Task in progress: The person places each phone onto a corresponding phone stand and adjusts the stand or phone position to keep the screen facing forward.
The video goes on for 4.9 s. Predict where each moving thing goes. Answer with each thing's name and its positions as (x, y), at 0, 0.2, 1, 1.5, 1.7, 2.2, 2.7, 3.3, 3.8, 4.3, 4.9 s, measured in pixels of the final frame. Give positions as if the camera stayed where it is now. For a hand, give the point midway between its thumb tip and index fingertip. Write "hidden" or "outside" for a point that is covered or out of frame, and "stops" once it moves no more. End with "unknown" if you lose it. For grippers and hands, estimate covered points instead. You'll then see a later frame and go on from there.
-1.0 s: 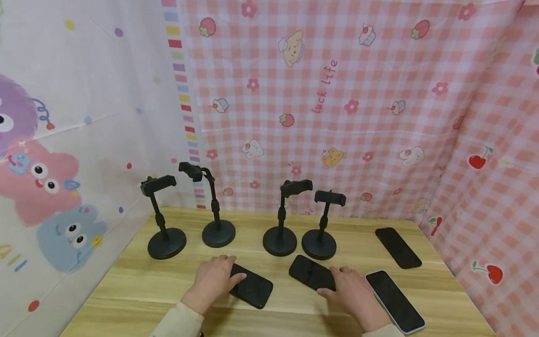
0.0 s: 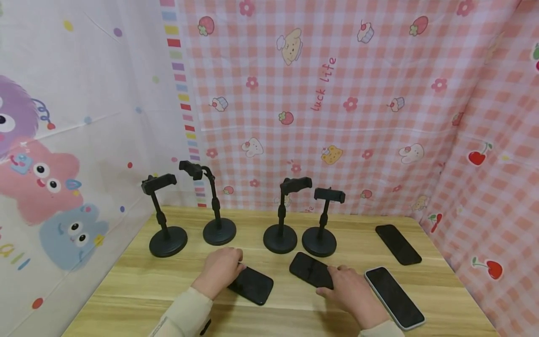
black phone stand with round base: (281, 214) (281, 214) (281, 214) (281, 214) (281, 214) (282, 216) (280, 216) (270, 217) stops
left hand: (243, 262) (245, 257) (267, 228) (278, 201) (283, 193) (290, 189) (279, 185) (269, 186) (265, 188) (272, 189) (272, 188)

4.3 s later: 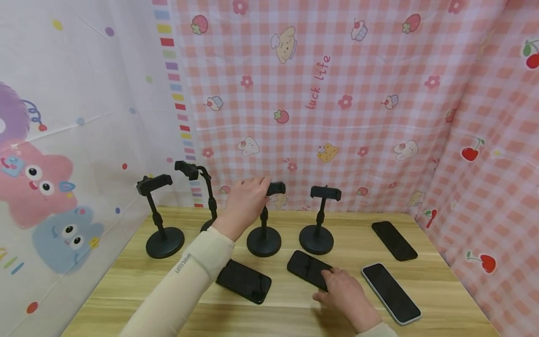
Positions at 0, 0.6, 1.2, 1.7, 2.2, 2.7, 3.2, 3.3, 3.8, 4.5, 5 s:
left hand: (268, 188) (269, 187) (270, 189) (274, 186) (259, 191) (249, 202) (239, 224) (237, 228) (234, 242) (226, 266) (228, 265)

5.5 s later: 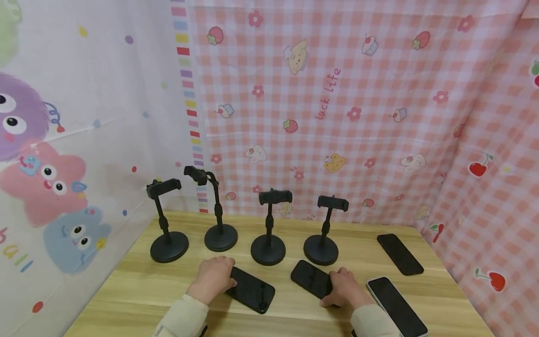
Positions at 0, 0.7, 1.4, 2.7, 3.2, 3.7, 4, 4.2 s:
black smartphone: (314, 281) (315, 282) (315, 282) (308, 284) (305, 270) (303, 262) (301, 257) (301, 251)
left hand: (234, 272) (236, 270) (239, 269) (233, 262) (242, 248) (242, 246) (242, 245) (243, 242)
right hand: (322, 284) (321, 286) (322, 289) (314, 293) (310, 281) (307, 272) (306, 266) (305, 261)

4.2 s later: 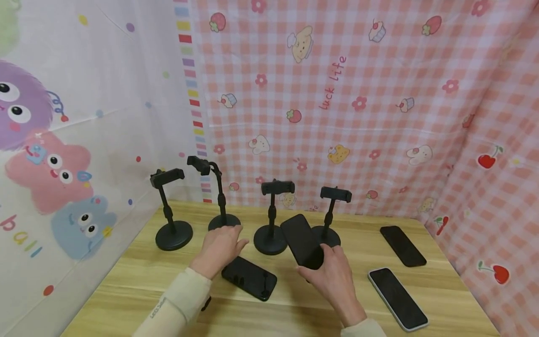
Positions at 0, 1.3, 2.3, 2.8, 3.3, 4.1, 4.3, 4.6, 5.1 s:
black phone stand with round base: (271, 216) (271, 216) (271, 216) (273, 229) (273, 226) (274, 225) (275, 225) (275, 223) (275, 221)
black smartphone: (303, 242) (296, 217) (281, 198) (282, 193) (285, 188) stops
left hand: (246, 232) (256, 206) (265, 189) (267, 192) (270, 191) stops
right hand: (307, 252) (294, 227) (280, 210) (279, 204) (281, 198) (283, 197) (284, 197) stops

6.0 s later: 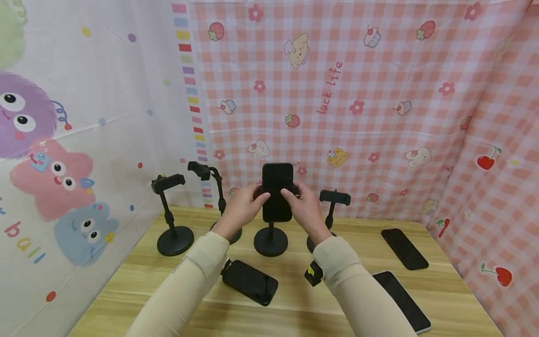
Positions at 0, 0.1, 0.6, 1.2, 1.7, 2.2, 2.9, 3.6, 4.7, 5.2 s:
left hand: (265, 191) (265, 191) (263, 188) (265, 183) (263, 180) (262, 179) (262, 179) (261, 180) (261, 178) (260, 187)
right hand: (282, 186) (281, 185) (278, 182) (275, 181) (275, 181) (275, 181) (275, 181) (275, 182) (277, 182) (276, 195)

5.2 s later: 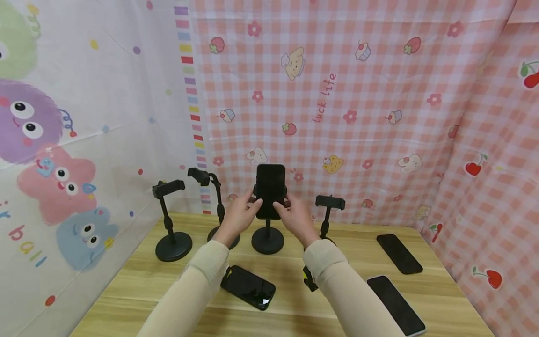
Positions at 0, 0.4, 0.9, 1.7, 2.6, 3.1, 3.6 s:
left hand: (258, 191) (261, 205) (255, 219) (241, 262) (244, 260) stops
right hand: (273, 200) (271, 210) (285, 220) (307, 197) (315, 205) stops

